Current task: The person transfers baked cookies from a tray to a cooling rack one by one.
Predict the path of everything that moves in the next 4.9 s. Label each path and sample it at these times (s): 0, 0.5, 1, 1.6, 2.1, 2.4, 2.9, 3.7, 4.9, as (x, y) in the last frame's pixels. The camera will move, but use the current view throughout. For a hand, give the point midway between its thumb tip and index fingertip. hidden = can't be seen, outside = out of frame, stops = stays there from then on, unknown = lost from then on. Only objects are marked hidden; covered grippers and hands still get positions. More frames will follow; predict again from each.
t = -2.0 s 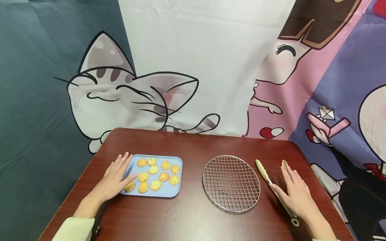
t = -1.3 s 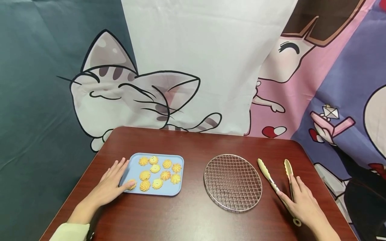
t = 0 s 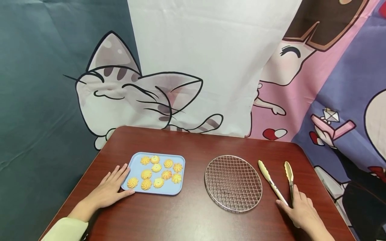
metal tongs with cream tips: (274, 187) (274, 187) (273, 187) (275, 186) (283, 182) (275, 179) (261, 179) (240, 180) (216, 185)
right hand: (288, 193) (288, 193) (286, 193) (288, 191) (294, 191) (287, 183) (270, 180) (249, 181) (225, 184)

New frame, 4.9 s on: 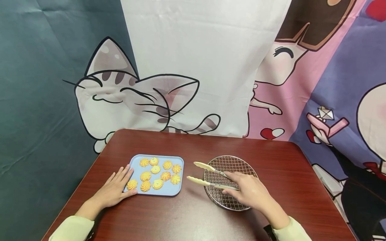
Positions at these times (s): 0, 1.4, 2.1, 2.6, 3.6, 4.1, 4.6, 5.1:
metal tongs with cream tips: (214, 185) (198, 187) (193, 185) (193, 185) (196, 179) (202, 179) (213, 178) (230, 179)
yellow swirl cookie: (176, 179) (176, 179) (176, 179) (175, 179) (176, 174) (182, 173) (193, 169) (209, 168)
right hand: (223, 183) (204, 185) (199, 184) (199, 185) (201, 178) (208, 178) (221, 177) (239, 178)

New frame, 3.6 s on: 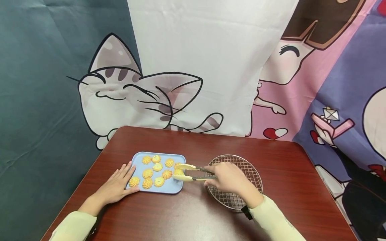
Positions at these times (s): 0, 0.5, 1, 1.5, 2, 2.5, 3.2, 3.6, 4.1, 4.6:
metal tongs with cream tips: (198, 178) (204, 178) (215, 177) (232, 178) (237, 179) (235, 178) (235, 178) (235, 179) (225, 180) (214, 180)
yellow swirl cookie: (178, 173) (184, 172) (195, 168) (212, 167) (219, 170) stops
right hand: (203, 177) (210, 177) (223, 176) (241, 178) (246, 179) (244, 178) (244, 178) (244, 178) (235, 176) (224, 175)

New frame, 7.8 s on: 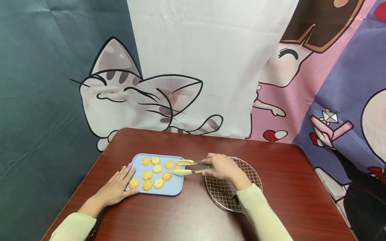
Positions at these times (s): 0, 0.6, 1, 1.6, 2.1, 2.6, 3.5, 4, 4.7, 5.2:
metal tongs with cream tips: (195, 171) (197, 171) (199, 174) (194, 174) (194, 173) (197, 171) (212, 172) (229, 176) (245, 181) (249, 178)
golden swirl cookie: (178, 168) (177, 167) (176, 171) (176, 171) (176, 172) (176, 168) (190, 168) (205, 168) (220, 171) (226, 169)
right hand: (201, 170) (203, 170) (205, 172) (200, 170) (199, 169) (202, 168) (220, 170) (237, 175) (254, 180) (258, 177)

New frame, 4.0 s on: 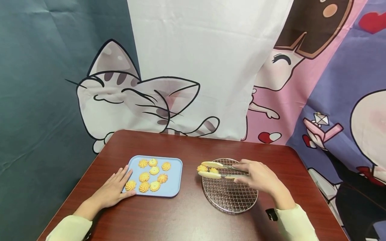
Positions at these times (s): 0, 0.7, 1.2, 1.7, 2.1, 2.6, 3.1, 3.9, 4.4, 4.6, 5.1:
metal tongs with cream tips: (226, 177) (241, 181) (244, 178) (245, 176) (244, 176) (245, 175) (243, 174) (234, 173) (216, 175) (211, 176) (200, 177)
golden swirl cookie: (202, 169) (217, 171) (223, 169) (225, 168) stops
right hand: (233, 175) (249, 180) (253, 177) (253, 176) (253, 176) (253, 175) (251, 174) (242, 171) (224, 171) (219, 172) (207, 172)

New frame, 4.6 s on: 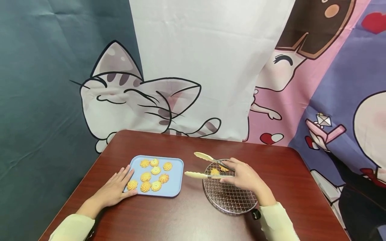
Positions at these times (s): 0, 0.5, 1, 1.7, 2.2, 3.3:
metal tongs with cream tips: (212, 176) (201, 178) (192, 174) (186, 170) (185, 170) (194, 169)
golden swirl cookie: (167, 166) (167, 166) (167, 166) (167, 166) (168, 164) (175, 162)
right hand: (220, 172) (208, 172) (198, 171) (191, 168) (190, 168) (199, 168)

